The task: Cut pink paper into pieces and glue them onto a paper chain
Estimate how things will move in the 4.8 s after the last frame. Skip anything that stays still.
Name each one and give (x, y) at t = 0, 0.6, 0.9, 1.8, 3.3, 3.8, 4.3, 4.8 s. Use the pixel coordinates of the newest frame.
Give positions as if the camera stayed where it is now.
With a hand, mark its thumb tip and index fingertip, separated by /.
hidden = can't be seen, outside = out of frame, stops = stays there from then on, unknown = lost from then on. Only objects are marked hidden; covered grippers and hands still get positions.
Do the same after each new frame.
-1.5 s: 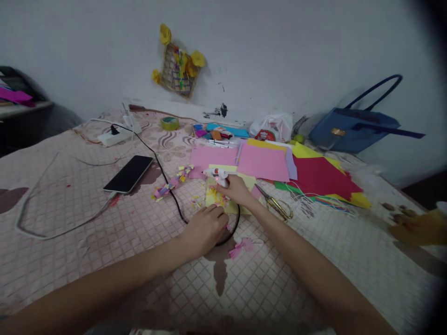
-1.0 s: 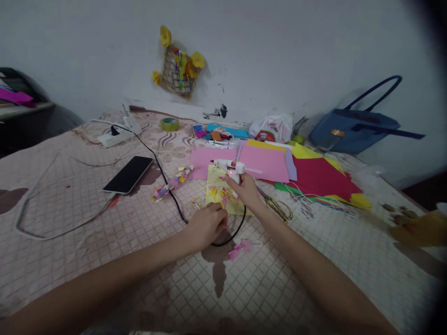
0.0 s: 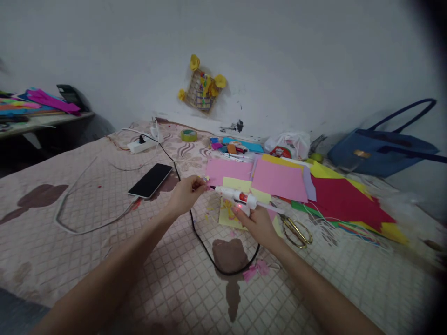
pink paper cutouts on a white string: (256, 270) (256, 270) (256, 270) (256, 270) (255, 249) stops
small pink paper piece: (206, 181) (207, 181) (207, 181) (226, 235) (254, 249) hidden hidden hidden
left hand: (208, 187)/(206, 189) (208, 188)/(207, 189) (207, 187)/(206, 189) (225, 231)/(223, 235) (249, 244)/(249, 249) (254, 255)/(252, 257) (251, 258)/(256, 262) (257, 261)/(261, 263)
right hand: (235, 208)/(232, 205) (235, 208)/(230, 202) (234, 209)/(231, 206) (270, 248)/(263, 242) (264, 252)/(267, 259) (264, 254)/(267, 259) stops

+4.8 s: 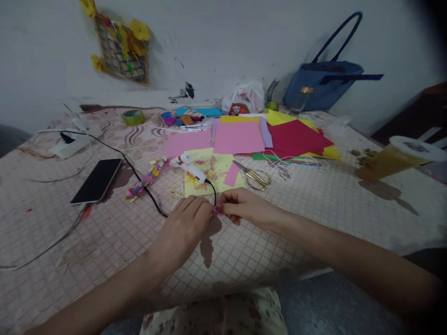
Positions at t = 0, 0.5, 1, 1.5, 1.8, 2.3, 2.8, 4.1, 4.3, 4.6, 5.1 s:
pink paper cutouts on a white string: (217, 210) (216, 212) (216, 209) (217, 211) (218, 211) (220, 210) (220, 210) (219, 205) (219, 204) (219, 202) (217, 194)
left hand: (211, 218)/(217, 217) (205, 213)/(211, 211) (206, 214)/(209, 206) (207, 212)/(211, 214) (207, 214)/(214, 215) (206, 219)/(218, 215) (206, 220)/(218, 215) (208, 211)/(208, 220) (205, 212)/(206, 221) (203, 210)/(204, 217) (204, 206)/(204, 212)
right hand: (219, 211)/(221, 212) (219, 210)/(222, 213) (219, 209)/(223, 213) (220, 210)/(223, 213) (220, 211)/(224, 214) (220, 210)/(224, 213) (219, 208)/(224, 213) (222, 203)/(226, 206) (223, 204)/(223, 204) (230, 194)/(225, 194) (230, 178)/(226, 173)

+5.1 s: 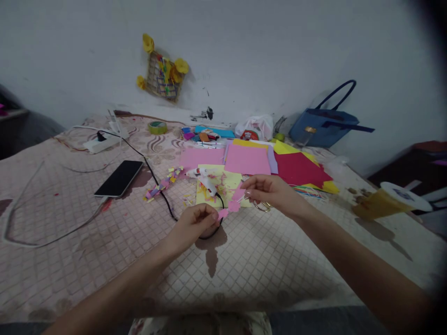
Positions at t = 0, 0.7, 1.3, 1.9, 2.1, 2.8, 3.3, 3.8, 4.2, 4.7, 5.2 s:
pink paper cutouts on a white string: (230, 207) (240, 177) (247, 163) (256, 154) (259, 149) (265, 159) (244, 184) (234, 180) (235, 182) (241, 184) (242, 188)
left hand: (220, 215)/(219, 221) (202, 201)/(202, 203) (233, 189)/(219, 157) (226, 220)/(228, 232) unknown
right hand: (246, 194)/(242, 190) (250, 154)/(241, 151) (257, 140)/(247, 138) (272, 122)/(261, 120) (278, 116)/(267, 114) (274, 135)/(266, 133) (249, 167)/(241, 158) (257, 164)/(251, 163) (257, 168)/(244, 166) (240, 173)/(236, 167) (239, 175)/(234, 176)

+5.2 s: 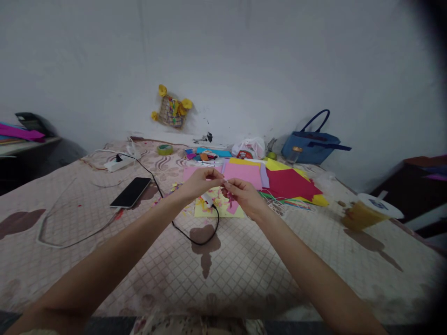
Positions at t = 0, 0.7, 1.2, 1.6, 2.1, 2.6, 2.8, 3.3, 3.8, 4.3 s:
pink paper cutouts on a white string: (228, 195) (235, 194) (239, 194) (254, 192) (263, 196) (230, 214) (231, 213) (236, 208) (240, 210) (243, 210)
left hand: (226, 181)/(223, 182) (227, 195)/(224, 189) (232, 192)/(228, 196) (210, 190)/(204, 200) (216, 197)/(215, 195) (222, 192)/(223, 191) (223, 195)/(223, 192) (228, 212)/(231, 207) (225, 197)/(226, 196) (225, 192)/(223, 198)
right hand: (226, 186)/(223, 187) (237, 180)/(236, 183) (241, 180)/(240, 183) (257, 175)/(256, 178) (262, 183)/(263, 185) (227, 205)/(227, 208) (228, 203)/(226, 206) (238, 196)/(238, 199) (237, 198)/(236, 201) (239, 199)/(240, 202)

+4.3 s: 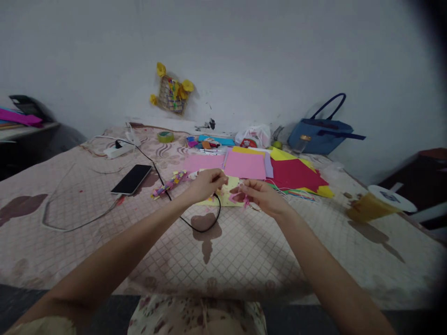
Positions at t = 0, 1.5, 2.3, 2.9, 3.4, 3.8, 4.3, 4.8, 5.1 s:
pink paper cutouts on a white string: (246, 199) (259, 189) (254, 190) (247, 189) (241, 190) (245, 193) (243, 220) (241, 245) (241, 245)
left hand: (227, 180)/(225, 186) (238, 164)/(236, 164) (229, 170)/(234, 169) (241, 172)/(245, 165) (240, 176)/(238, 178) (241, 173)/(238, 176) (243, 178)/(242, 180) (244, 177)/(243, 182) (228, 163)/(227, 166)
right hand: (243, 188)/(243, 191) (260, 179)/(259, 182) (254, 180)/(253, 182) (245, 179)/(244, 182) (248, 177)/(239, 182) (241, 181)/(239, 185) (236, 212)/(235, 217) (233, 187)/(237, 190) (236, 181)/(238, 185)

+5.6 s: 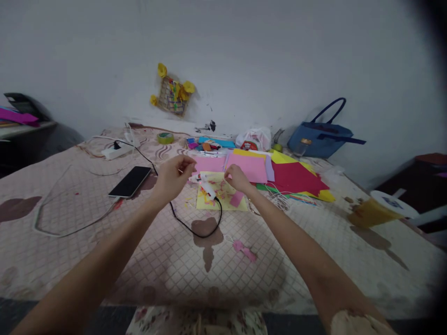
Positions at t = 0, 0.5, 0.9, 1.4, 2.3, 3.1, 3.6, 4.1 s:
multicolored paper flower chain: hidden (174, 176) (174, 176) (174, 176) (172, 181) (207, 208) (215, 218) (217, 216)
left hand: (194, 166)/(196, 164) (196, 179)/(196, 175) (181, 174)/(169, 159) (154, 165)/(150, 160) (171, 185)/(171, 180) (205, 208)/(208, 190) (217, 219)/(219, 201) (215, 208)/(214, 206)
right hand: (223, 178)/(224, 177) (236, 185)/(233, 183) (237, 187)/(235, 187) (230, 193)/(228, 195) (233, 197)/(230, 195) (229, 194)/(228, 192) (229, 199)/(231, 202) (232, 193)/(233, 197)

